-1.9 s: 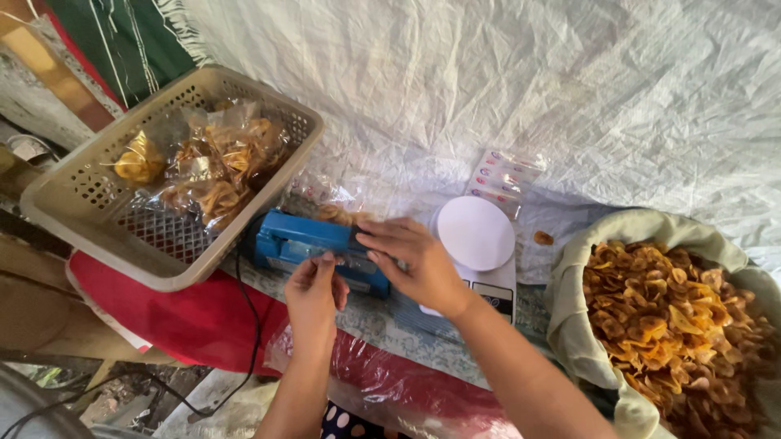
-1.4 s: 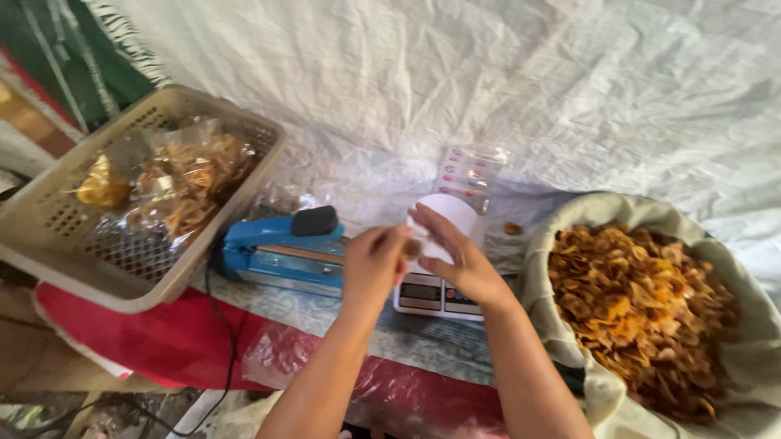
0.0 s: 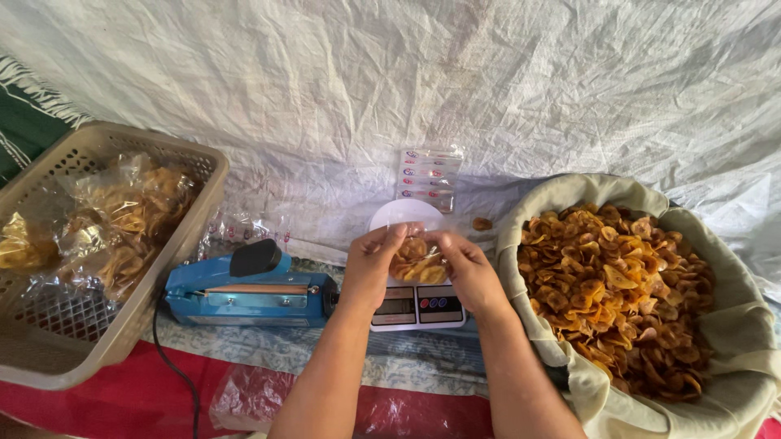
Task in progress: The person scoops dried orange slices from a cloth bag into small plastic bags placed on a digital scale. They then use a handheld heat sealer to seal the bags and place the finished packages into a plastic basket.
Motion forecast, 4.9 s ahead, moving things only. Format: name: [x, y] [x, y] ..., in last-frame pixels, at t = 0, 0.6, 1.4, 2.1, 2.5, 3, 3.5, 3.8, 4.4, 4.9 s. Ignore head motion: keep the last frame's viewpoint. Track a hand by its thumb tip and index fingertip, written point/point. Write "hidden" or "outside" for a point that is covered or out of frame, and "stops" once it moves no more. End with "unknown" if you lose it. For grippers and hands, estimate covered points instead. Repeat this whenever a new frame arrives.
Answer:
small clear plastic bag of orange slices: [416, 257] [424, 258] [421, 254] [303, 291] [222, 317] [215, 318] [232, 310] [210, 292] stops
left hand: [403, 229]/[418, 229] [422, 242]/[423, 228] [405, 234]/[417, 233] [292, 324]/[292, 299] [223, 338]/[226, 318] [234, 327]/[220, 319] [240, 321]/[218, 308] [245, 324]/[211, 317] [251, 322]/[203, 315] [254, 321]/[208, 310]
right hand: [445, 236]/[424, 238] [431, 247]/[424, 237] [458, 232]/[439, 235] [321, 233]/[301, 214] [259, 338]/[230, 319] [269, 346]/[236, 313] [241, 293]/[218, 260] [235, 322]/[211, 294] [245, 317]/[224, 293] [243, 317]/[221, 293]

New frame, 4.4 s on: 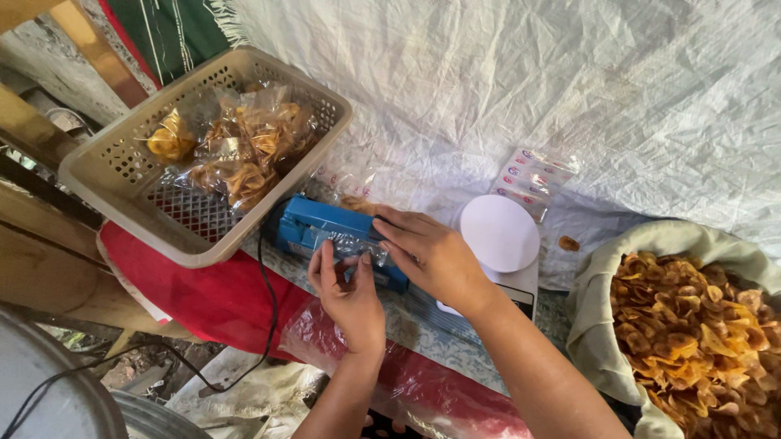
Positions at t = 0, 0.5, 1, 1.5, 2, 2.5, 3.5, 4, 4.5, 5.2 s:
small clear plastic bag of orange slices: [356, 219] [358, 220] [358, 221] [358, 219] [365, 215] [366, 216] [370, 216] [365, 215] [409, 231] [517, 243]
left hand: [367, 260]/[331, 240] [369, 260]/[335, 236] [368, 259]/[330, 236] [369, 261]/[331, 238] [358, 263]/[319, 246] [342, 252]/[352, 260] [355, 250]/[362, 260] [357, 249]/[367, 257] [402, 234]/[409, 244] [509, 230]/[508, 220]
right hand: [386, 250]/[377, 223] [387, 250]/[377, 222] [385, 251]/[375, 226] [389, 251]/[378, 226] [389, 252]/[384, 229] [393, 249]/[385, 231] [393, 249]/[387, 230] [394, 245]/[385, 225] [450, 251]/[439, 192] [520, 236]/[508, 227]

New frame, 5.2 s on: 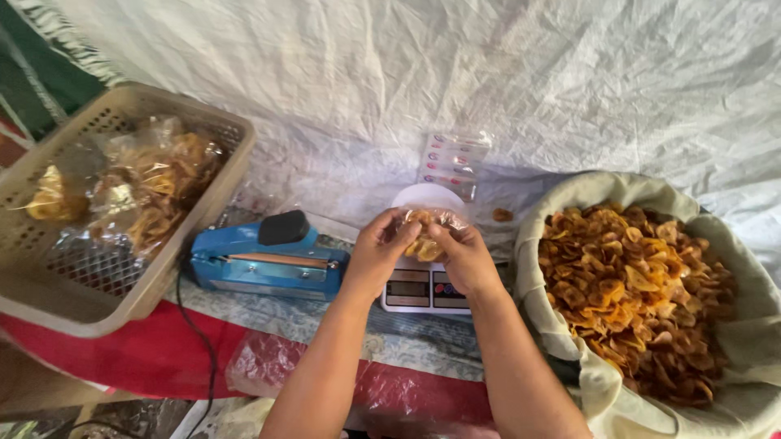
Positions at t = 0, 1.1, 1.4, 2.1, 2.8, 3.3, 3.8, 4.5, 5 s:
small clear plastic bag of orange slices: [426, 237] [418, 241] [417, 239] [279, 261] [261, 277] [274, 275] [325, 260] [416, 234] [416, 234]
left hand: [416, 225]/[417, 214] [398, 219]/[410, 220] [399, 221]/[408, 224] [268, 303]/[267, 278] [256, 294]/[255, 278] [261, 293]/[246, 281] [321, 251]/[315, 244] [293, 300]/[276, 282] [270, 300]/[257, 289]
right hand: [433, 227]/[421, 220] [456, 219]/[432, 226] [451, 213]/[438, 211] [305, 278]/[281, 265] [288, 304]/[261, 289] [327, 270]/[313, 240] [338, 260]/[324, 243] [321, 312]/[325, 239] [307, 310]/[327, 231]

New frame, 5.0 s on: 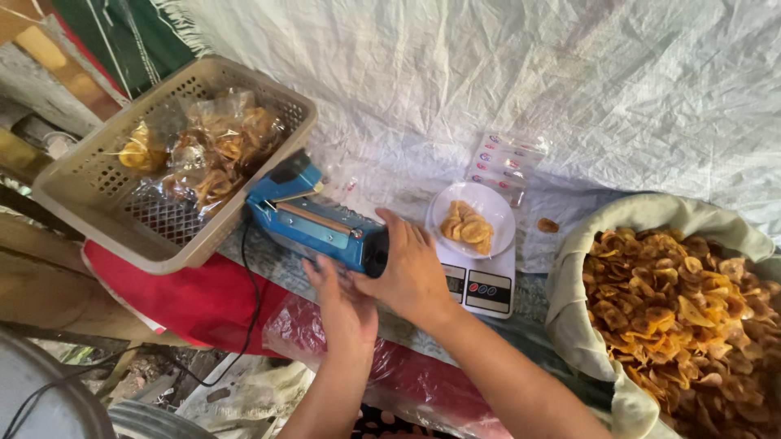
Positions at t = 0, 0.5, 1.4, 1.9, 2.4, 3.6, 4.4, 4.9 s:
small clear plastic bag of orange slices: [466, 226] [466, 226] [466, 226] [466, 226] [466, 226] [471, 234] [381, 272] [367, 227]
blue heat sealer: [316, 223] [328, 209] [330, 209] [330, 209] [335, 210] [325, 227] stops
left hand: [321, 264]/[307, 254] [329, 237]/[308, 239] [330, 235]/[319, 224] [332, 237]/[315, 231] [343, 242]/[312, 242] [413, 287]/[407, 260] [355, 264]/[360, 259] [305, 249]/[306, 236]
right hand: [354, 278]/[385, 207] [399, 259]/[391, 231] [394, 256]/[389, 235] [394, 259]/[390, 236] [379, 279]/[401, 210] [490, 203]/[493, 198] [409, 265]/[401, 256] [365, 214]/[364, 202]

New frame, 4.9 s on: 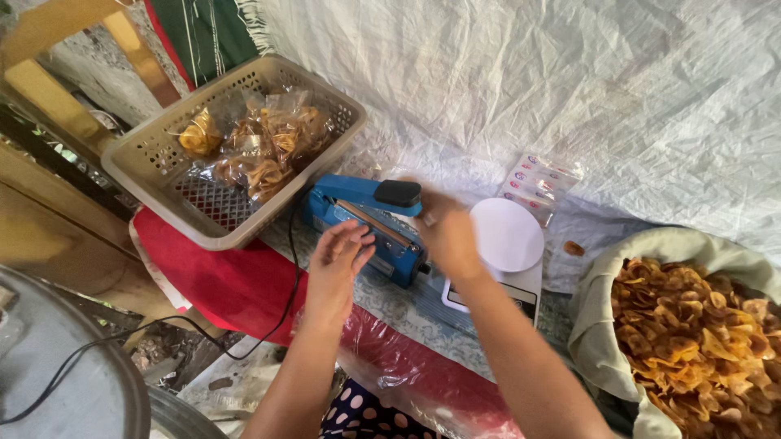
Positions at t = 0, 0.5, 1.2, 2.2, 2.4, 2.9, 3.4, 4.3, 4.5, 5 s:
small clear plastic bag of orange slices: [415, 226] [377, 227] [382, 223] [378, 218] [377, 215] [379, 212] [382, 210] stops
left hand: [354, 239]/[355, 226] [365, 239]/[361, 221] [372, 242]/[361, 228] [371, 243]/[353, 220] [368, 242]/[351, 218] [369, 243]/[347, 217] [369, 242]/[347, 218] [358, 240]/[328, 222] [355, 238]/[339, 225] [365, 237]/[369, 249]
right hand: [415, 212]/[414, 201] [383, 249]/[370, 237] [417, 241]/[411, 207] [398, 236]/[390, 210] [399, 238]/[391, 212] [400, 242]/[393, 216] [403, 242]/[395, 218] [405, 242]/[397, 222] stops

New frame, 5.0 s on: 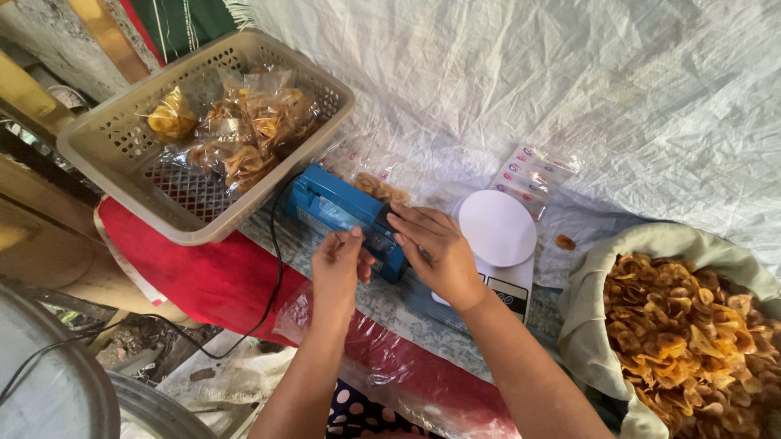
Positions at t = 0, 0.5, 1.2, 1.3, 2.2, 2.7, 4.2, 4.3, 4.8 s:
small clear plastic bag of orange slices: [376, 196] [369, 201] [501, 228] [514, 234] [531, 233] [524, 233] [375, 219] [371, 219] [368, 225]
left hand: [356, 230]/[360, 243] [359, 229]/[361, 239] [500, 206]/[498, 219] [517, 201]/[514, 205] [520, 217]/[519, 212] [508, 210]/[511, 211] [352, 242]/[357, 226] stops
right hand: [398, 240]/[391, 218] [396, 234]/[389, 210] [474, 238]/[480, 222] [495, 230]/[491, 219] [530, 224]/[518, 213] [541, 222]/[526, 217] [390, 242]/[375, 229] [388, 242]/[372, 231] [385, 262]/[371, 219]

